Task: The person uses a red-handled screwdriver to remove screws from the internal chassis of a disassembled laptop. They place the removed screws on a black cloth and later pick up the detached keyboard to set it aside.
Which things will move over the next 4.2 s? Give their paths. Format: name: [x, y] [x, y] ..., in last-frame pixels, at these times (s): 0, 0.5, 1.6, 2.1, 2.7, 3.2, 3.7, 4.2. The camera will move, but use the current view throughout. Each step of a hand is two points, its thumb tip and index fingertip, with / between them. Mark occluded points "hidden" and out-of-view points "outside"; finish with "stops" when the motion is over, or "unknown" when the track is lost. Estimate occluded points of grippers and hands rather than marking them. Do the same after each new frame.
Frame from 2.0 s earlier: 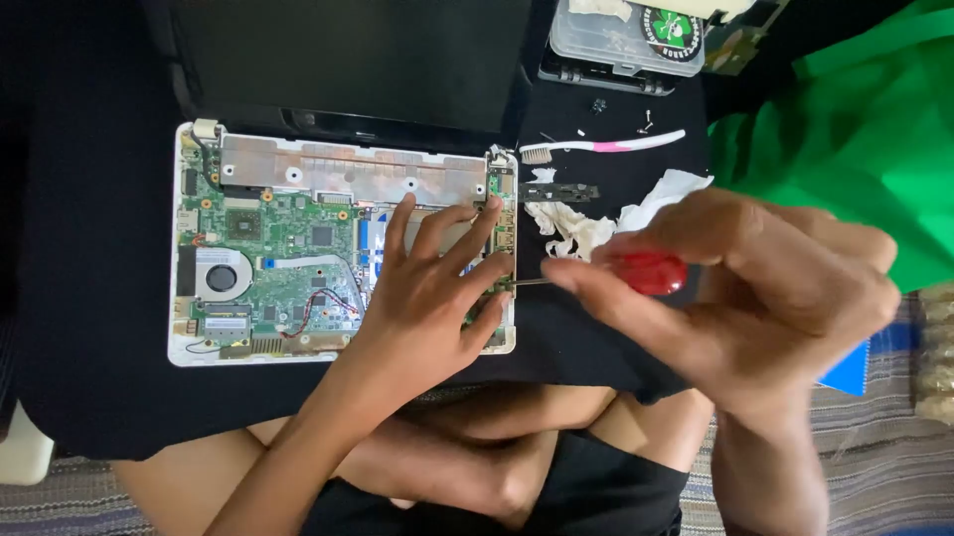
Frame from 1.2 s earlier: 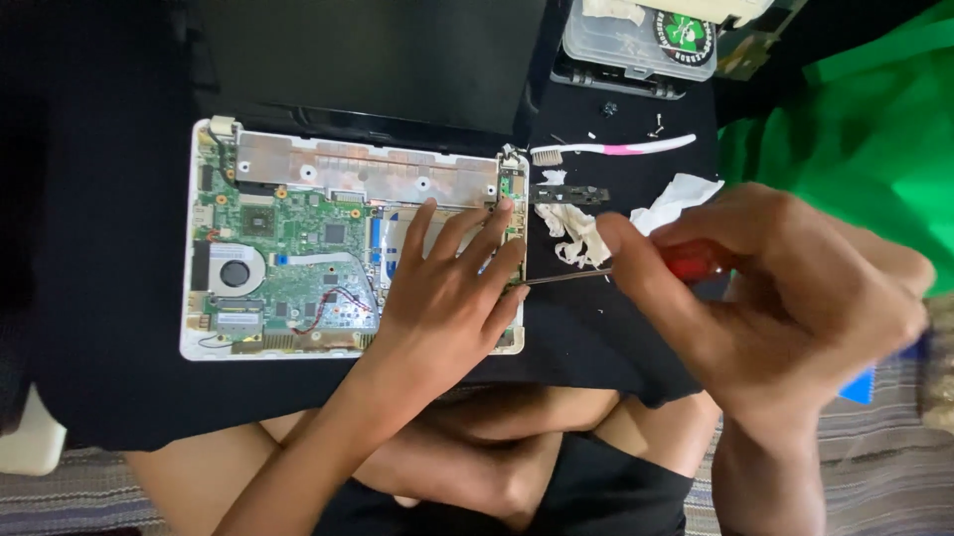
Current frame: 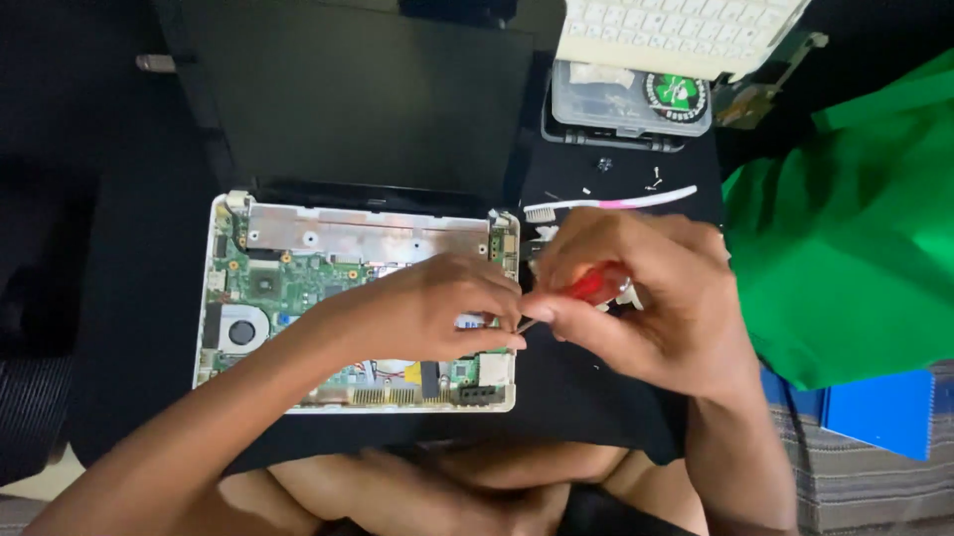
red-handled screwdriver: [584, 289] [599, 309] [598, 319] [583, 337] [571, 347] [580, 334] [634, 323] [589, 361]
left hand: [525, 350]/[506, 347] [536, 353]/[499, 351] [528, 362]/[524, 362] [523, 363]/[521, 360] [522, 367]/[524, 363] [520, 357]/[523, 357] [490, 332]/[508, 316] [487, 337]/[502, 314]
right hand: [526, 315]/[556, 294] [562, 339]/[581, 294] [570, 337]/[611, 302] [563, 362]/[553, 315] [579, 367]/[554, 321] [598, 357]/[538, 317] [570, 322]/[603, 329] [555, 392]/[580, 346]

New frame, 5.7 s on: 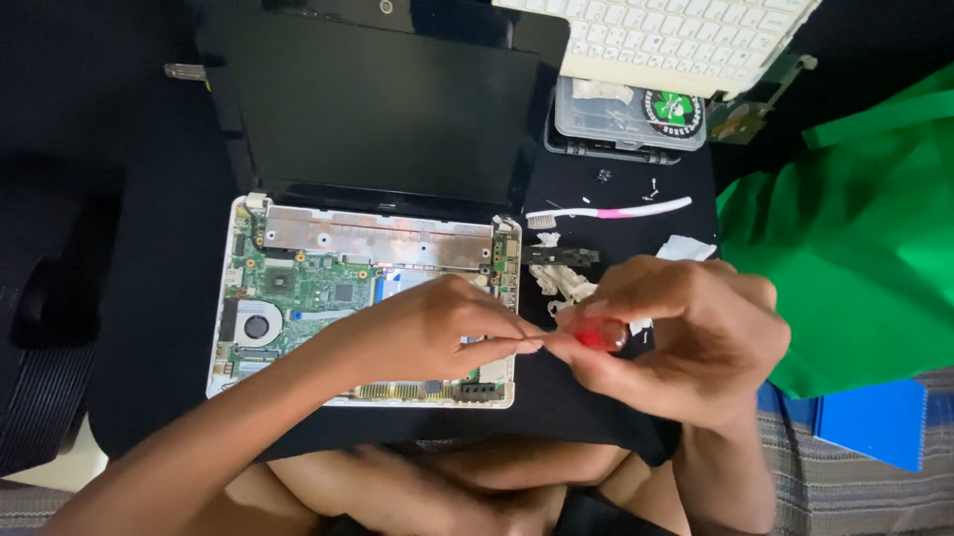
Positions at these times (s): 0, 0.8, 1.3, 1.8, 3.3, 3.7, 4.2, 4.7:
red-handled screwdriver: [592, 337] [583, 315] [598, 342] [610, 385] [653, 228] [647, 255] [656, 259] [685, 247]
flat black plastic bracket: [562, 256] [562, 256] [562, 256] [562, 256] [562, 256] [565, 259] [581, 268] [610, 224]
crumpled shredded tissue: [563, 284] [563, 284] [563, 284] [563, 284] [563, 284] [563, 284] [563, 284] [645, 268]
small white tissue scrap: [547, 238] [547, 238] [547, 238] [547, 238] [547, 238] [547, 238] [547, 238] [586, 223]
left hand: [525, 355]/[547, 342] [519, 351]/[543, 350] [523, 361]/[562, 344] [520, 363]/[552, 356] [509, 311]/[492, 235] [496, 289]/[491, 241] stops
right hand: [544, 343]/[596, 314] [588, 362]/[548, 284] [550, 373]/[598, 324] [591, 420]/[580, 366] [593, 225]/[604, 236] [576, 269]/[592, 278] [569, 295]/[595, 259] [628, 246]/[646, 263]

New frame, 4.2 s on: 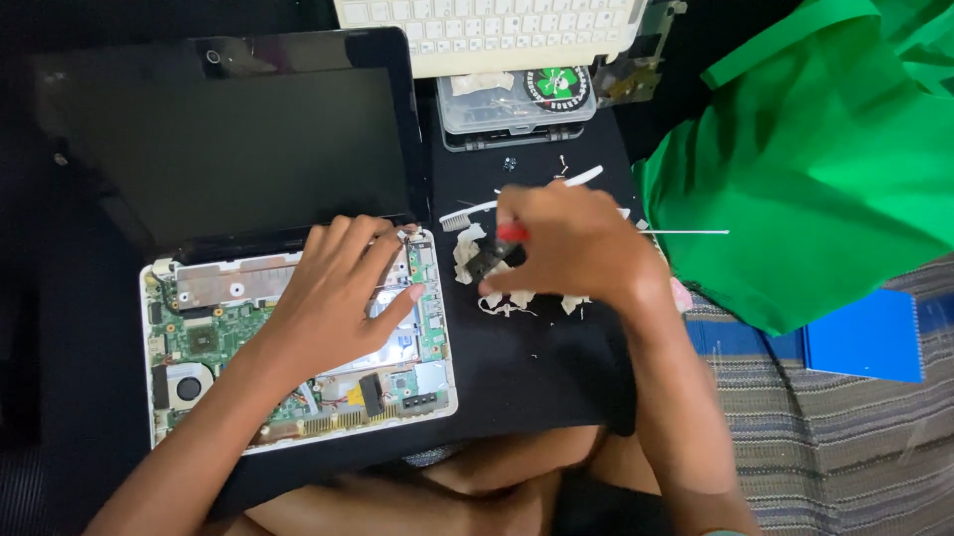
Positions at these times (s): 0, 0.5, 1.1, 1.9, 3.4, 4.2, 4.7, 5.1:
red-handled screwdriver: [566, 234] [590, 216] [559, 269] [606, 179] [549, 193] [526, 224] [559, 175] [555, 175]
disassembled white laptop: [283, 261] [283, 261] [279, 263] [250, 264] [235, 261] [245, 266] stops
pink and white toothbrush: [514, 198] [514, 198] [514, 198] [514, 198] [504, 202] [480, 220] [512, 165] [509, 167]
flat black plastic bracket: [489, 259] [507, 210] [465, 183] stops
crumpled shredded tissue: [511, 299] [527, 250] [532, 219] [532, 219] [512, 239] [524, 230] [532, 225] [530, 223]
small white tissue scrap: [468, 246] [491, 214] [492, 220] [492, 220] hidden hidden [506, 195] [503, 193]
left hand: [416, 294]/[406, 251] [415, 291]/[404, 247] [413, 287]/[406, 247] [367, 252]/[354, 238] [346, 239]/[322, 240] [370, 257]/[355, 236] stops
right hand: [489, 288]/[511, 246] [537, 227]/[557, 239] [495, 308]/[498, 300] [557, 178]/[557, 180] [511, 204]/[512, 200] [480, 240]/[483, 230] [523, 175]/[524, 176] [517, 173]/[521, 175]

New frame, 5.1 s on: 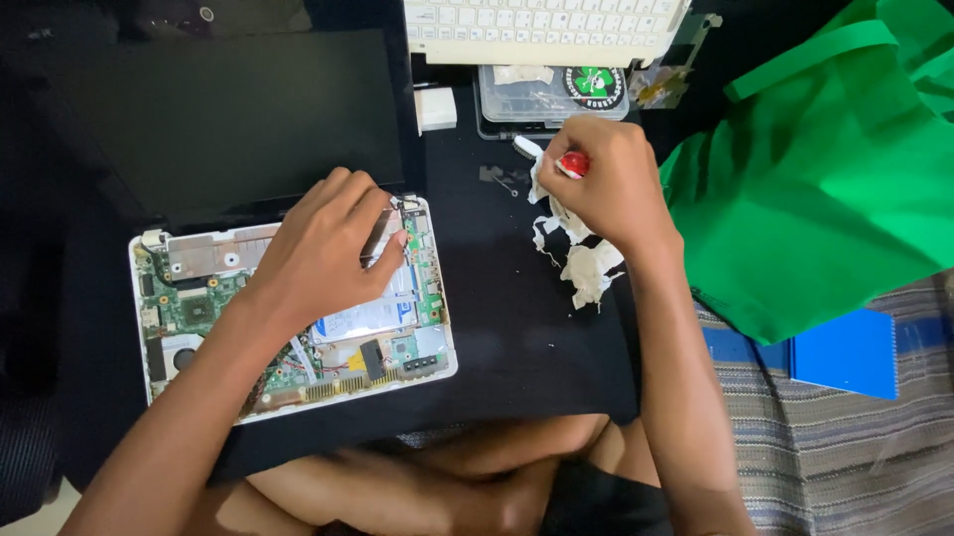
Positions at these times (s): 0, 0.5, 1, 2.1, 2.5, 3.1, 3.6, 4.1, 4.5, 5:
red-handled screwdriver: [589, 168] [568, 196] [600, 152] [585, 205] [540, 228] [516, 243] [507, 249] [507, 248] [515, 251] [503, 268]
disassembled white laptop: [274, 232] [286, 240] [287, 237] [298, 239] stops
pink and white toothbrush: [546, 156] [591, 183] stops
crumpled shredded tissue: [559, 214] [547, 242] [566, 188] [556, 187] stops
small white tissue scrap: [537, 182] [546, 169] [555, 156] [550, 153] stops
left hand: [403, 235]/[389, 215] [412, 249]/[398, 225] [412, 243]/[391, 232] [433, 243]/[404, 240] [420, 237]/[404, 238] [410, 233]/[409, 234] [419, 260]/[408, 239] [421, 263]/[410, 230] [420, 265]/[412, 230] [428, 276]/[400, 247]
right hand: [550, 163]/[555, 165] [537, 194]/[526, 182] [577, 140]/[567, 137] [519, 163]/[520, 154] [496, 208]/[473, 198] [478, 253]/[444, 243] [478, 250]/[448, 249] [478, 251]/[441, 251] [483, 261]/[442, 266] [480, 281]/[445, 278]

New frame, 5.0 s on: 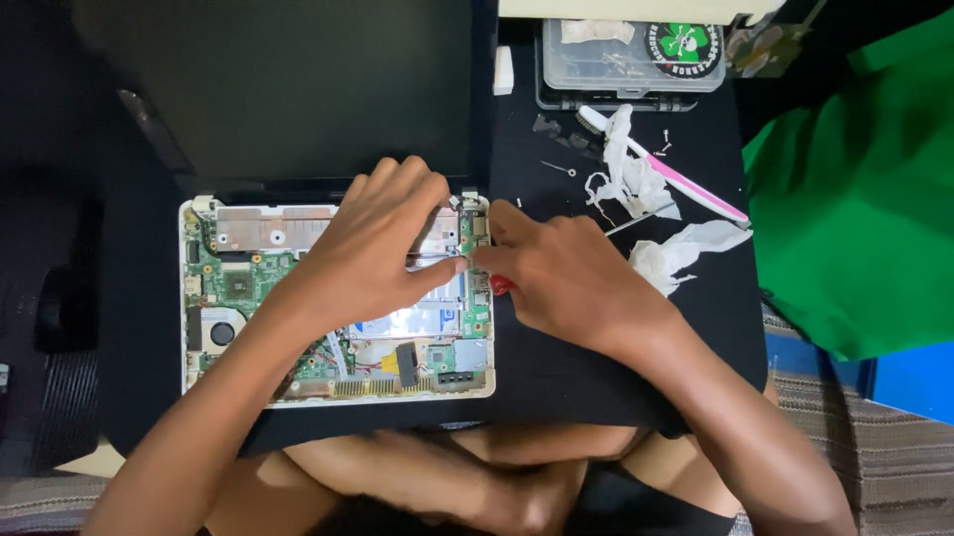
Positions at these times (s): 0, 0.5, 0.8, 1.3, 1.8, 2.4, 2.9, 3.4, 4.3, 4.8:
red-handled screwdriver: [549, 261] [547, 268] [570, 242] [570, 231] [570, 233] [570, 249] [788, 229] [715, 180] [709, 184] [701, 201]
tiny dark screw: hidden hidden hidden hidden [488, 211] [486, 209] [448, 185] [448, 174] [451, 187] [455, 192]
left hand: [464, 264]/[436, 229] [457, 264]/[429, 235] [460, 258]/[426, 235] [465, 203]/[461, 188] [488, 225]/[491, 217] [479, 219]/[472, 219] [440, 187]/[456, 176] [438, 186]/[431, 133] [439, 194]/[432, 139] [445, 199]/[442, 156]
right hand: [521, 273]/[482, 266] [529, 278]/[499, 276] [518, 214]/[494, 213] [511, 207]/[502, 188] [494, 222]/[488, 180] [499, 225]/[486, 175] [908, 199]/[815, 150] [847, 105]/[731, 177] [840, 113]/[733, 179] [778, 132]/[714, 212]

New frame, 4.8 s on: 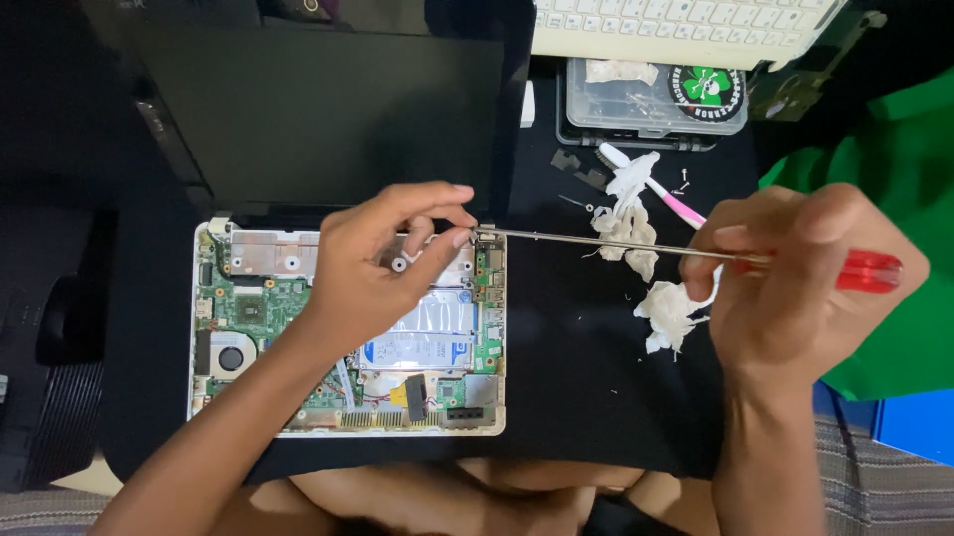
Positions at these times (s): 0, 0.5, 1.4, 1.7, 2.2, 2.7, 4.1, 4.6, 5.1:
red-handled screwdriver: [730, 258] [713, 215] [720, 220] [742, 260] [663, 278] [639, 279] [560, 265] [548, 226] [542, 272]
tiny dark screw: [475, 229] [469, 224] [474, 222] [497, 274] [470, 306] [459, 300] hidden hidden hidden
left hand: [465, 235]/[465, 194] [460, 231]/[450, 174] [458, 232]/[451, 165] [475, 329]/[496, 250] [477, 325]/[479, 265] [475, 321]/[473, 265] [475, 322]/[476, 261] [476, 325]/[478, 262] [441, 292]/[500, 258]
right hand: [816, 198]/[741, 267] [818, 136]/[706, 205] [850, 145]/[739, 224] [859, 198]/[737, 257] [717, 206]/[653, 279] [679, 209]/[632, 276] [454, 253]/[536, 294] [471, 240]/[532, 139] [525, 288]/[515, 228]

